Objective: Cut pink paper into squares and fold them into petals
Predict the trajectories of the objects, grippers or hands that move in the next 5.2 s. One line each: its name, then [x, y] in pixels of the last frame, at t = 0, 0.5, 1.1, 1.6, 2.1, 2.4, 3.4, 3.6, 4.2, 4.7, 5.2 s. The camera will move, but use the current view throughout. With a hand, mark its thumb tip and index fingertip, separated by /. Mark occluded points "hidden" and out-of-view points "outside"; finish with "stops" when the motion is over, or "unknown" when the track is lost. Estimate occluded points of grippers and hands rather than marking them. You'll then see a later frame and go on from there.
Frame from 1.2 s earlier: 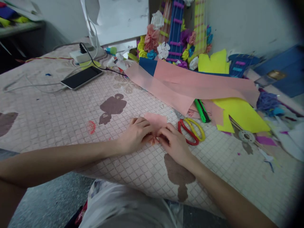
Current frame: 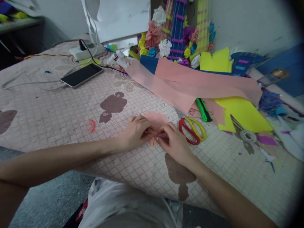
left hand: [152, 135]/[153, 133] [151, 134]/[152, 134] [153, 136]/[152, 136] [153, 137]/[152, 136] [154, 154]/[153, 136] [154, 144]/[153, 136] [152, 136]/[152, 137] [153, 141]/[152, 137] [154, 146]/[153, 136] [150, 134]/[152, 135] [150, 135]/[152, 135]
right hand: [159, 137]/[159, 135] [159, 136]/[159, 135] [160, 135]/[160, 137] [160, 135]/[160, 137] [157, 146]/[159, 137] [160, 137]/[161, 138] [160, 136]/[159, 137] [159, 141]/[159, 139] [160, 138]/[161, 135] stops

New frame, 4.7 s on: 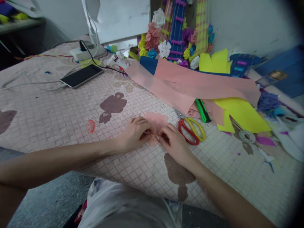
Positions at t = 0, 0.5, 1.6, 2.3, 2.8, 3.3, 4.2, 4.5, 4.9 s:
left hand: [149, 135]/[151, 136] [149, 135]/[151, 135] [150, 134]/[152, 136] [150, 137]/[149, 139] [150, 143]/[151, 143] [150, 141]/[149, 142] [153, 135]/[152, 133] stops
right hand: [159, 136]/[160, 139] [160, 137]/[159, 136] [158, 139]/[159, 136] [161, 140]/[160, 142] [167, 146]/[163, 147] [166, 144]/[161, 145] [160, 137]/[160, 140] stops

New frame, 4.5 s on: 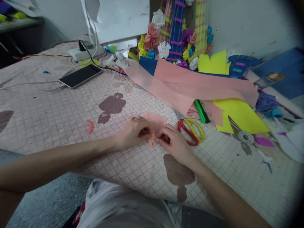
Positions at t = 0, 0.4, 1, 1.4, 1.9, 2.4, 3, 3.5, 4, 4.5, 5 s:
left hand: [151, 135]/[150, 135] [150, 136]/[150, 133] [149, 136]/[149, 133] [149, 137]/[150, 138] [151, 152]/[150, 138] [148, 136]/[148, 130] stops
right hand: [157, 138]/[158, 140] [158, 138]/[159, 140] [159, 138]/[159, 138] [159, 138]/[157, 139] [155, 147]/[156, 139] [150, 142]/[156, 139] [149, 142]/[156, 137] [150, 142]/[157, 138] [150, 143]/[157, 138] [151, 139]/[157, 138] [150, 143]/[157, 138]

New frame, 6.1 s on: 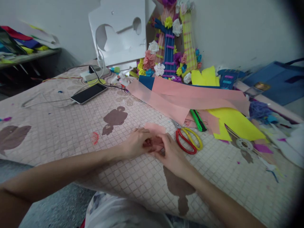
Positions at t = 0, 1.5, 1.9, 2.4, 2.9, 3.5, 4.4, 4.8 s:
small pink paper square: [154, 138] [154, 139] [154, 138] [156, 142] [165, 132] [150, 139] [149, 137] [150, 142]
left hand: [154, 149]/[151, 146] [144, 127]/[142, 126] [148, 129]/[146, 124] [159, 130]/[158, 127] [155, 142]/[153, 135] [145, 128]/[143, 126] [142, 157]/[146, 146] [140, 148]/[143, 149]
right hand: [154, 151]/[156, 139] [167, 141]/[166, 142] [166, 142]/[163, 141] [166, 133]/[166, 134] [177, 126]/[177, 129] [166, 143]/[160, 138] [162, 145]/[157, 145] [165, 152]/[157, 150]

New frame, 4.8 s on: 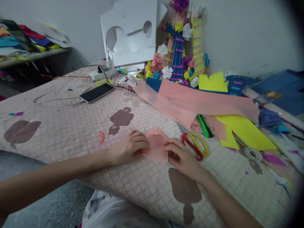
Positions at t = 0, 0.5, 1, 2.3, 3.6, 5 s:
left hand: [146, 150]/[149, 152] [150, 148]/[150, 148] [151, 148]/[150, 147] [153, 147]/[152, 145] [150, 150]/[148, 149] [152, 147]/[149, 147]
right hand: [171, 156]/[163, 153] [164, 151]/[163, 154] [163, 150]/[163, 152] [163, 149]/[161, 150] [165, 153]/[164, 155] [161, 150]/[163, 152]

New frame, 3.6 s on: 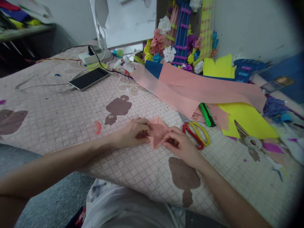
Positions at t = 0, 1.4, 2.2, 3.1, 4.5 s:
left hand: [149, 140]/[148, 139] [152, 137]/[149, 137] [151, 137]/[150, 136] [154, 153]/[152, 138] [152, 141]/[154, 138]
right hand: [164, 143]/[164, 144] [161, 139]/[163, 142] [161, 139]/[163, 139] [156, 147]/[160, 141] [159, 143]/[160, 137]

